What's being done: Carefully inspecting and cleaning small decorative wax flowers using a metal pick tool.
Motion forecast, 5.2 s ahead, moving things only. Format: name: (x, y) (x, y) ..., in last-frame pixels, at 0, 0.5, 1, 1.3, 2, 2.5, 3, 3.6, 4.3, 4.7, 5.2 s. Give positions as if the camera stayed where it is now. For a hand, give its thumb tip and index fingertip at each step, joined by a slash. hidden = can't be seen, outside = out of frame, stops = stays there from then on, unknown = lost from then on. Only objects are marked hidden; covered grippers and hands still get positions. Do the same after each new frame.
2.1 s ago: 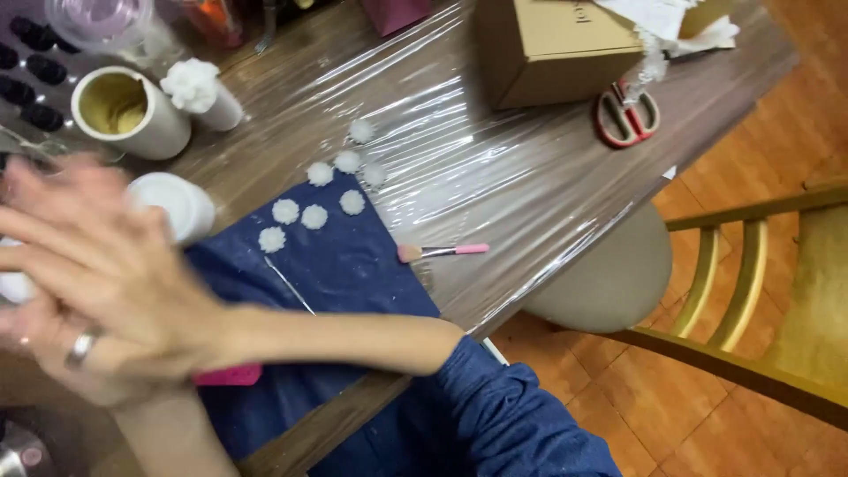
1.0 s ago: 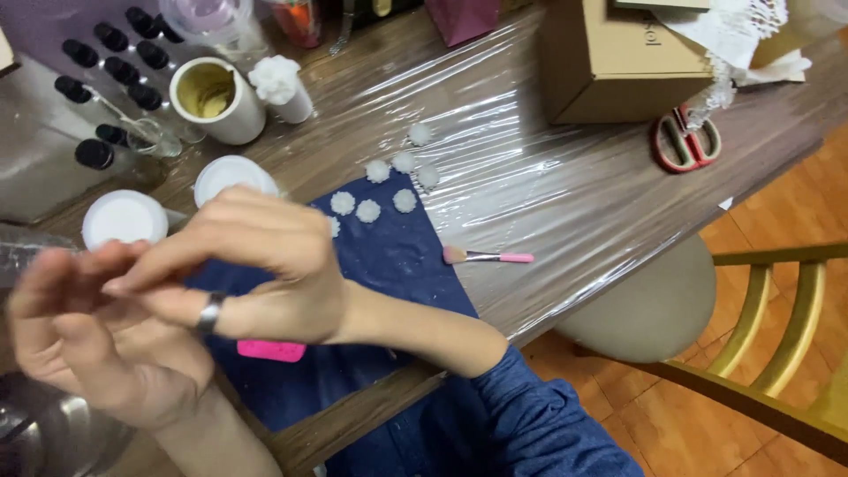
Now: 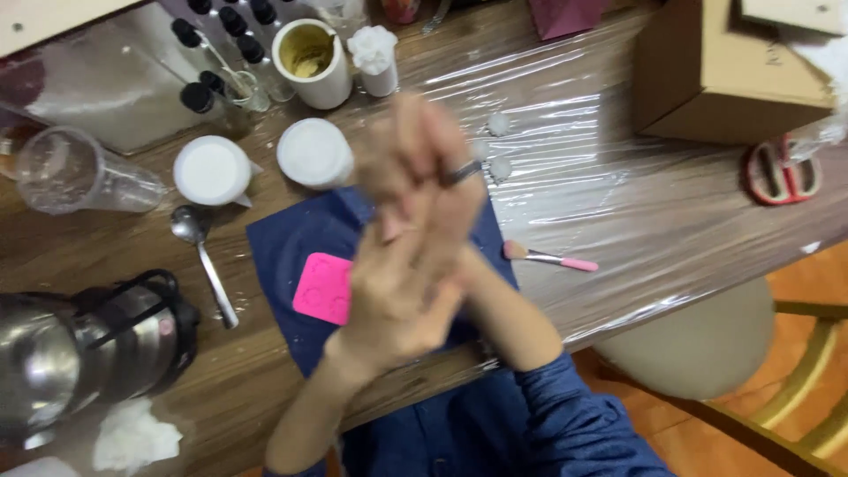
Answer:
white wax flower: (398, 202) (398, 202) (398, 202) (398, 202) (393, 204) (329, 181) (311, 218) (317, 233) (315, 195) (322, 192) (339, 228)
left hand: (460, 270)/(442, 204) (401, 212)/(396, 161) (398, 214)/(399, 162) (399, 211)/(400, 162) (398, 208)/(396, 171) (326, 184)/(344, 149) (322, 218)/(350, 166) (326, 237)/(363, 178) (346, 211)/(304, 160) (342, 207)/(302, 166) (310, 232)/(318, 237)
right hand: (418, 128)/(394, 157) (435, 151)/(396, 104) (414, 157)/(414, 138) (410, 152)/(414, 121) (408, 148)/(409, 113) (355, 170)/(343, 127) (323, 243)/(311, 187) (336, 232)/(343, 214) (353, 204)/(348, 168) (348, 197)/(358, 184) (361, 227)/(368, 211)

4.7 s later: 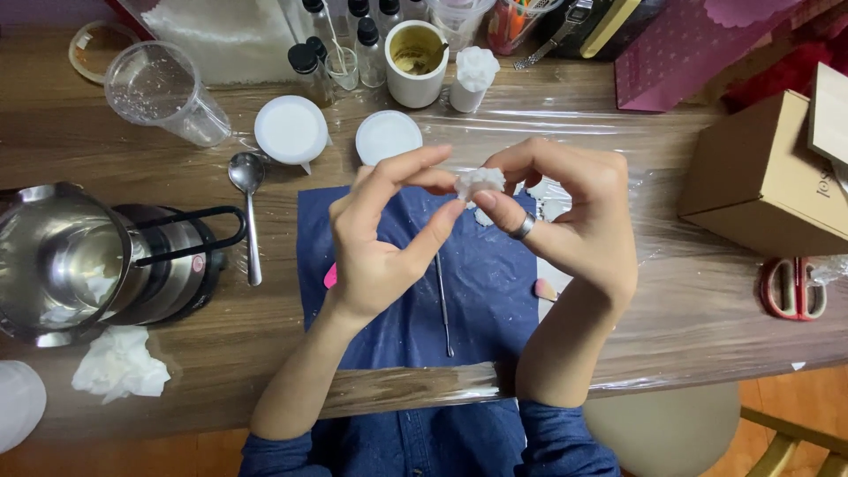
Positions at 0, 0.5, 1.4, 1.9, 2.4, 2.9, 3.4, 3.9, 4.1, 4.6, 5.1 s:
white wax flower: (480, 183) (477, 220) (456, 225) (429, 192) (394, 129) (399, 138) (360, 124) (367, 160) (381, 175) (372, 181) (383, 182)
flat metal pick blade: (440, 53) (440, 53) (440, 53) (440, 53) (440, 53) (460, 62) (486, 74) (539, 110) (573, 63) (519, 154) (519, 154)
left hand: (459, 201)/(444, 153) (438, 216)/(437, 223) (453, 233)/(443, 223) (429, 184)/(426, 179) (397, 126)/(390, 105) (405, 144)/(405, 120) (363, 128)/(363, 112) (361, 157)/(383, 152) (370, 169)/(391, 167) (365, 179)/(378, 178) (380, 180)/(392, 177)
right hand: (474, 194)/(483, 185) (477, 225)/(478, 213) (455, 235)/(458, 220) (450, 215)/(452, 173) (467, 74)/(472, 83) (448, 42)/(465, 43) (526, 58)/(518, 75) (577, 113)/(560, 111) (564, 104)/(563, 97) (707, 134)/(715, 128) (524, 143)/(534, 154)

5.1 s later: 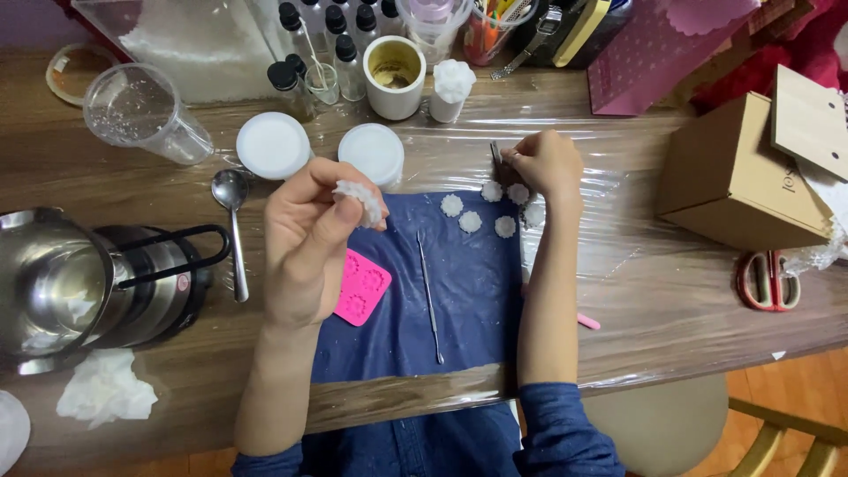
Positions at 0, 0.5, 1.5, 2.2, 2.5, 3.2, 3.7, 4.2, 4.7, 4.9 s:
white wax flower: (358, 201) (366, 205) (374, 185) (382, 166) (384, 171) (366, 153) (364, 179) (393, 234) (388, 254) (382, 251)
flat metal pick blade: (497, 162) (494, 157) (488, 126) (386, 181) (366, 210) (373, 157) (426, 120) hidden hidden hidden
left hand: (354, 201)/(367, 196) (365, 203)/(372, 201) (372, 181)/(383, 181) (382, 159)/(393, 163) (384, 159)/(394, 171) (368, 144)/(378, 151) (357, 174)/(376, 180) (392, 228)/(405, 219) (395, 259)/(406, 261) (390, 255)/(399, 263)
right hand: (504, 152)/(513, 162) (486, 164)/(503, 168) (499, 131)/(501, 134) (422, 156)/(412, 169) (419, 169)/(403, 187) (420, 145)/(411, 152) (465, 130)/(468, 139) (451, 209)/(454, 210) (447, 222)/(443, 219) (440, 227)/(434, 226)

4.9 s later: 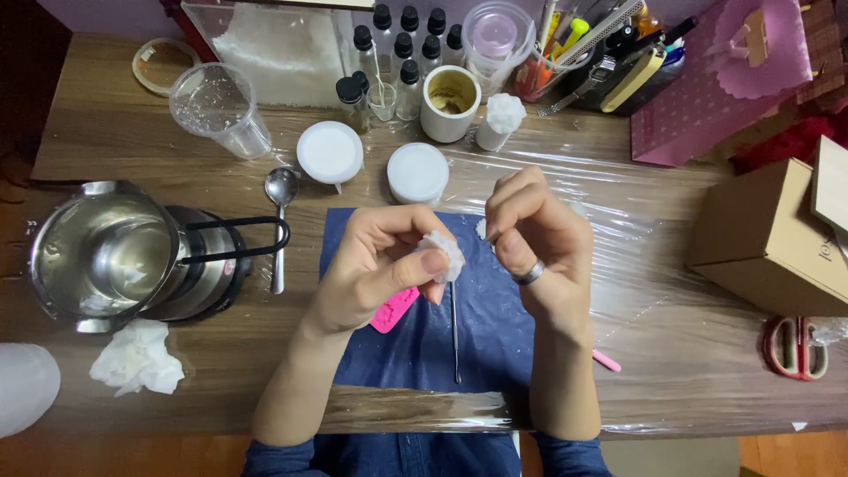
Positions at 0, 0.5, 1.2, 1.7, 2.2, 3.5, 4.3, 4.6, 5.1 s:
white wax flower: (441, 256) (442, 261) (455, 277) (462, 279) (455, 279) (445, 276) (449, 283) (441, 283) (449, 285)
flat metal pick blade: (493, 238) (491, 261) (494, 224) (489, 230) (486, 229) (477, 228) (478, 237) (472, 234) (477, 239)
left hand: (450, 260)/(454, 269) (449, 260)/(450, 276) (475, 282)/(461, 276) (475, 270)/(460, 277) (466, 268)/(452, 274) (462, 265)/(443, 273) (461, 269)/(445, 281) (456, 269)/(441, 280) (462, 272)/(443, 287)
right hand: (501, 240)/(491, 240) (494, 250)/(486, 248) (489, 227)/(510, 213) (497, 224)/(512, 213) (489, 228)/(499, 220) (481, 223)/(489, 221) (502, 214)/(489, 226) (499, 220)/(483, 221) (506, 220)/(491, 229)

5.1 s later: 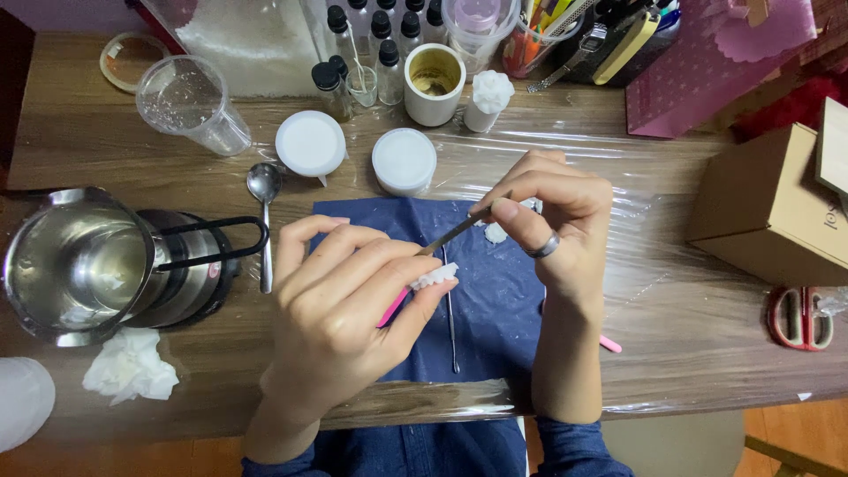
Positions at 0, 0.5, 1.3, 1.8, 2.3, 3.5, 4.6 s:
white wax flower: (435, 276) (428, 277) (427, 280) (433, 282) (428, 282) (425, 280) (398, 263)
flat metal pick blade: (464, 225) (461, 230) (462, 234) (465, 238) (461, 239) (461, 235) (430, 207)
left hand: (448, 261)/(429, 278) (444, 264)/(424, 280) (445, 270)/(423, 282) (452, 273)/(433, 284) (450, 271)/(425, 281) (445, 269)/(422, 280) (417, 252)/(404, 264)
right hand: (493, 203)/(479, 214) (490, 211)/(482, 229) (493, 214)/(482, 229) (501, 212)/(497, 233) (491, 216)/(491, 235) (482, 223)/(488, 233) (477, 229)/(484, 246)

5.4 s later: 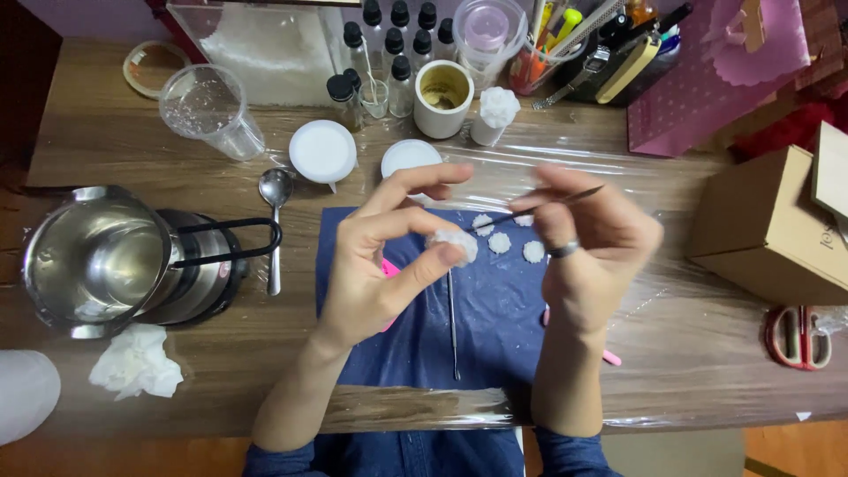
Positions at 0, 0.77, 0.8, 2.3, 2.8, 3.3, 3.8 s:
white wax flower: (453, 246) (435, 243) (436, 247) (428, 246) (441, 237) stops
flat metal pick blade: (534, 209) (502, 181) (472, 183) hidden (461, 181) (513, 237) (491, 239)
left hand: (463, 250)/(466, 249) (449, 248)/(426, 230) (449, 250)/(420, 226) (435, 249)/(416, 196) (447, 243)/(435, 204) (443, 238)/(451, 217) (448, 241)/(447, 207)
right hand: (538, 202)/(538, 172) (495, 195)/(506, 182) (472, 200)/(478, 191) (389, 216)/(397, 213) (471, 201)/(482, 172) (521, 232)/(520, 231) (497, 234)/(496, 228)

